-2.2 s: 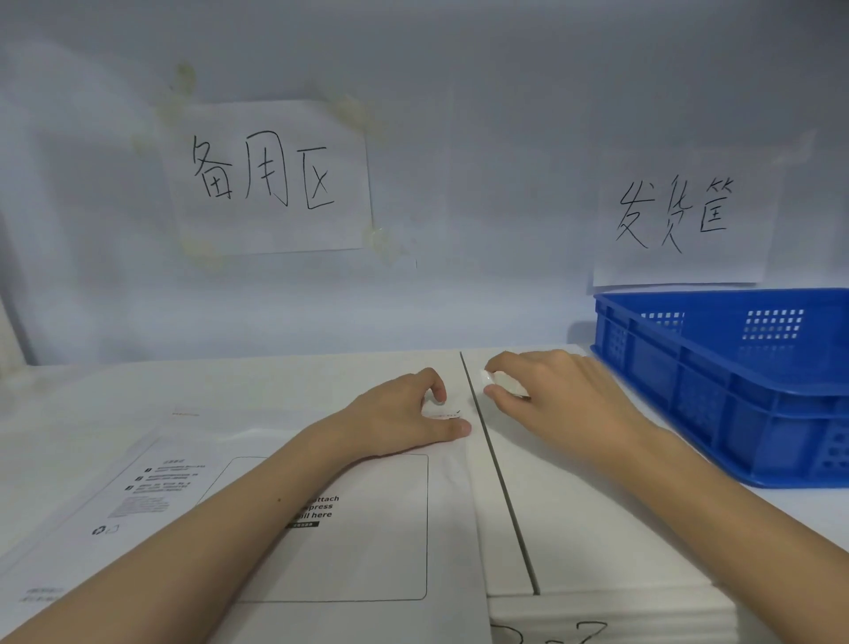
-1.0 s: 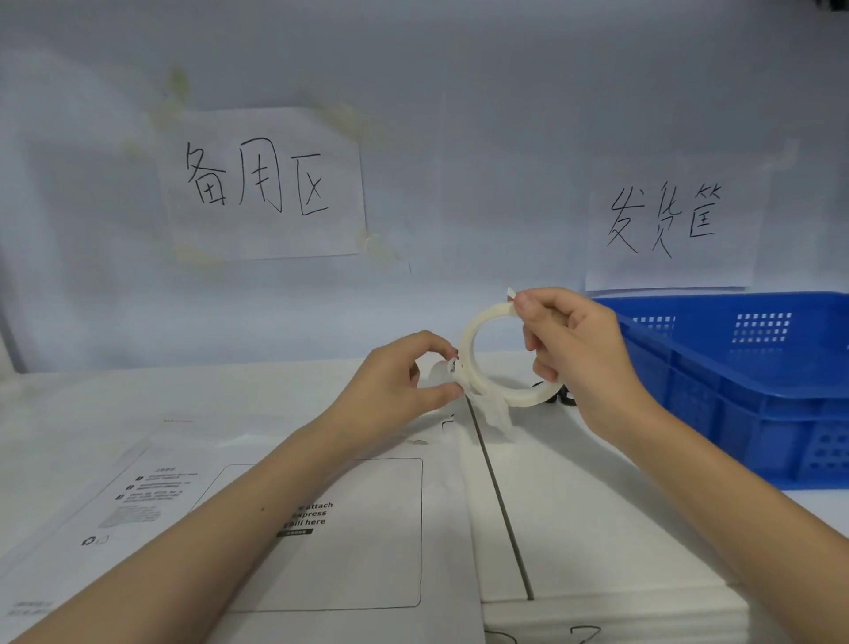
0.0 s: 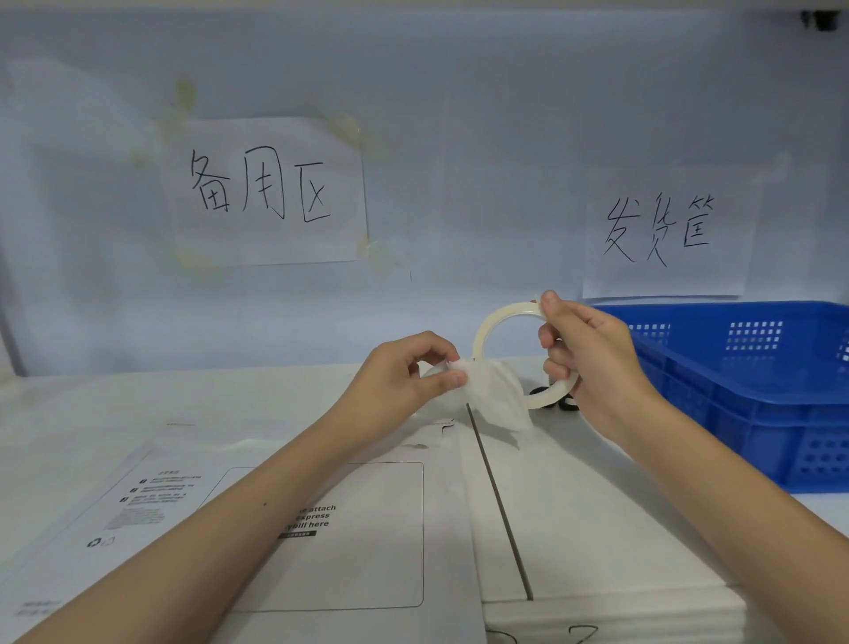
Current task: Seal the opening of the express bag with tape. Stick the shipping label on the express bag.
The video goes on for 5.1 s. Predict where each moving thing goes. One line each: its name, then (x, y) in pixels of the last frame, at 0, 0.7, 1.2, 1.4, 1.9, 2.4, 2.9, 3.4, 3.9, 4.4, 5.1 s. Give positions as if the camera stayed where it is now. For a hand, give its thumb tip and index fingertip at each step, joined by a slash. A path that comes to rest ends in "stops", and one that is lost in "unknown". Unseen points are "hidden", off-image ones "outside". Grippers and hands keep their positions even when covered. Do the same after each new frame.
white tape roll: (525, 355) (531, 347) (457, 381) (470, 388) stops
printed shipping label: (496, 393) (414, 300) (415, 307) (431, 317) (477, 343) (448, 350) (438, 351) (420, 343) (374, 373) (378, 370) (389, 362)
white and orange express bag: (261, 536) (261, 536) (261, 536) (261, 536) (261, 536) (276, 534) (314, 496) (329, 488) stops
left hand: (462, 374)/(458, 368) (370, 315)/(379, 312) (381, 321)/(389, 324) (400, 335)/(405, 335) (449, 376)/(445, 356) (340, 503)/(355, 463) (401, 451)/(396, 418) (419, 326)/(376, 344) (366, 361)/(360, 353) (351, 369)/(360, 350) (355, 368)/(361, 361)
right hand: (543, 293)/(533, 313) (534, 317)/(526, 310) (457, 391)/(463, 383) (473, 306)/(458, 346) (465, 336)/(450, 336) (444, 344)/(441, 349) (447, 341)/(444, 344) (407, 344)/(416, 338) (393, 374)/(385, 368) (400, 366)/(393, 368) (405, 357)/(398, 361)

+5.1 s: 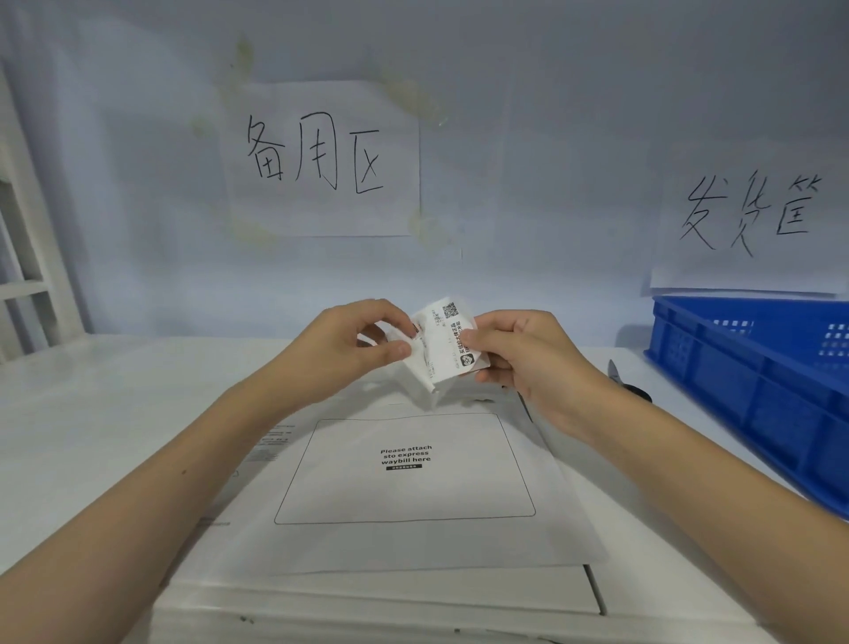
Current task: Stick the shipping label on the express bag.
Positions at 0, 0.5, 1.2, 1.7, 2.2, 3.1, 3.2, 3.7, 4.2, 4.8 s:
printed shipping label: (444, 341) (442, 318) (452, 345) (462, 317) (426, 340) (408, 329) (408, 330) (343, 265) (392, 311) (422, 371)
translucent label backing sheet: hidden hidden hidden hidden (426, 389) (401, 382) (403, 383) (433, 364) (492, 362) (492, 362)
left hand: (409, 346)/(415, 338) (397, 310)/(399, 304) (424, 368)/(426, 371) (412, 333)/(409, 330) (388, 339)/(387, 326) (356, 324)/(372, 309) (359, 325)/(374, 314) (341, 311)/(344, 274) (359, 341)/(385, 301) (404, 337)/(410, 313)
right hand: (462, 338)/(455, 341) (471, 334)/(459, 335) (475, 327)/(468, 334) (497, 312)/(490, 310) (463, 347)/(465, 340) (465, 331)/(453, 318) (466, 329)/(452, 314) (492, 320)/(478, 286) (596, 352)/(602, 365) (451, 383)/(451, 400)

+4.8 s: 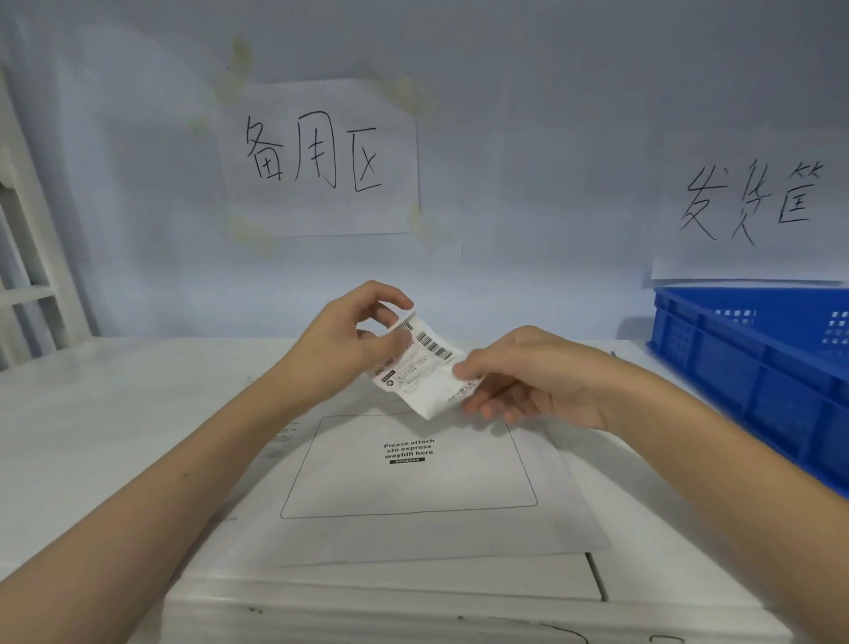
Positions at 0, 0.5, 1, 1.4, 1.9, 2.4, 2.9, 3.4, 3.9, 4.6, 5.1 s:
printed shipping label: (423, 367) (419, 369) (397, 431) (390, 444) (384, 448) (385, 452) stops
left hand: (405, 333)/(410, 309) (377, 354)/(383, 330) (346, 419)/(356, 399) (341, 434)/(350, 413) (333, 442)/(339, 419) (334, 445)/(339, 418) (334, 448)/(329, 420) (322, 461)/(336, 441) (305, 478)/(338, 431) stops
right hand: (452, 377)/(452, 394) (474, 369)/(467, 352) (445, 426)/(440, 400) (438, 434)/(432, 408) (431, 434)/(424, 406) (429, 439)/(423, 413) (431, 445)/(425, 414) (429, 447)/(428, 435) (429, 454)/(424, 438) (424, 451)/(424, 435) (433, 411)/(486, 430)

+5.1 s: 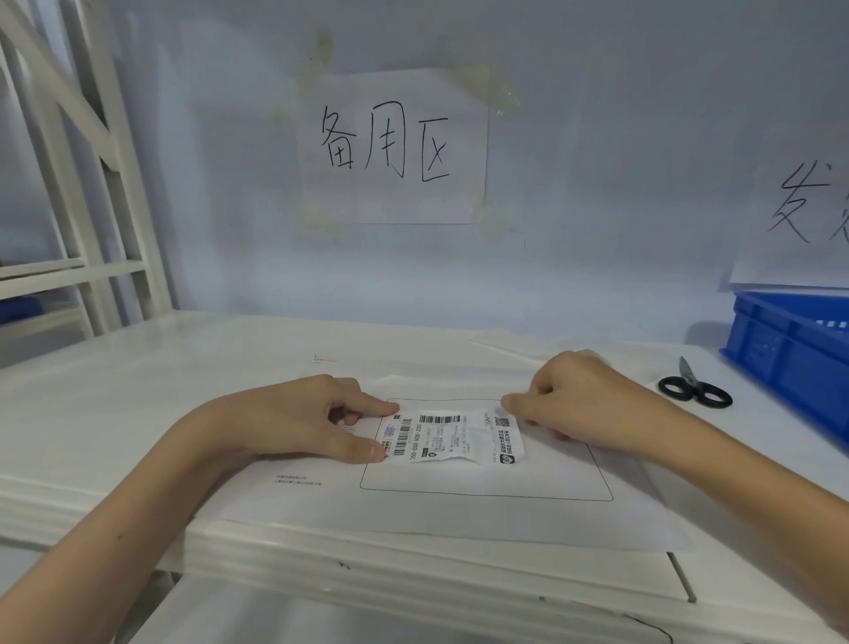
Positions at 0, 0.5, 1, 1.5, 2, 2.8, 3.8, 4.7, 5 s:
printed shipping label: (448, 437) (449, 438) (449, 437) (430, 438) (448, 439) stops
left hand: (384, 450)/(407, 412) (384, 451)/(407, 413) (383, 451)/(406, 414) (385, 452)/(411, 417) (387, 452)/(411, 416) (384, 452)/(410, 415) (385, 452)/(404, 413) (391, 463)/(391, 412) (474, 632)/(499, 464)
right hand: (501, 400)/(554, 424) (499, 439)/(535, 459) (499, 420)/(537, 436) (455, 463)/(414, 436) (544, 486)/(507, 453) (550, 494)/(509, 478) (531, 468)/(502, 418) (565, 439)/(576, 450) (588, 431)/(591, 449)

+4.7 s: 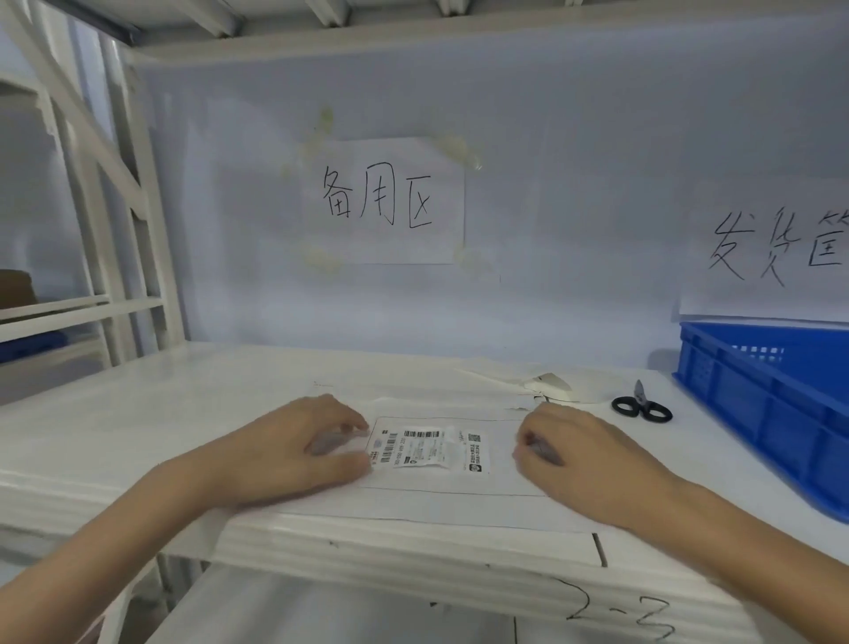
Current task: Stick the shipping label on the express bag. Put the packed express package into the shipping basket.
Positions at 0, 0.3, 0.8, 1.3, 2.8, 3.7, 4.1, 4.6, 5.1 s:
white and orange express bag: (422, 459) (422, 459) (409, 465) (408, 457) (530, 324) (594, 313) (646, 315) outside outside
left hand: (373, 463)/(376, 425) (435, 594)/(460, 464) (416, 523)/(431, 458) (414, 532)/(429, 453) (439, 337)/(450, 335) (446, 315)/(459, 298) (481, 330)/(511, 340) (694, 320)/(696, 304) outside
right hand: (518, 445)/(529, 456) (539, 439)/(542, 455) (549, 404)/(540, 419) (547, 390)/(541, 398) (615, 302)/(600, 278) (824, 294)/(734, 300) (821, 318)/(822, 291) outside outside

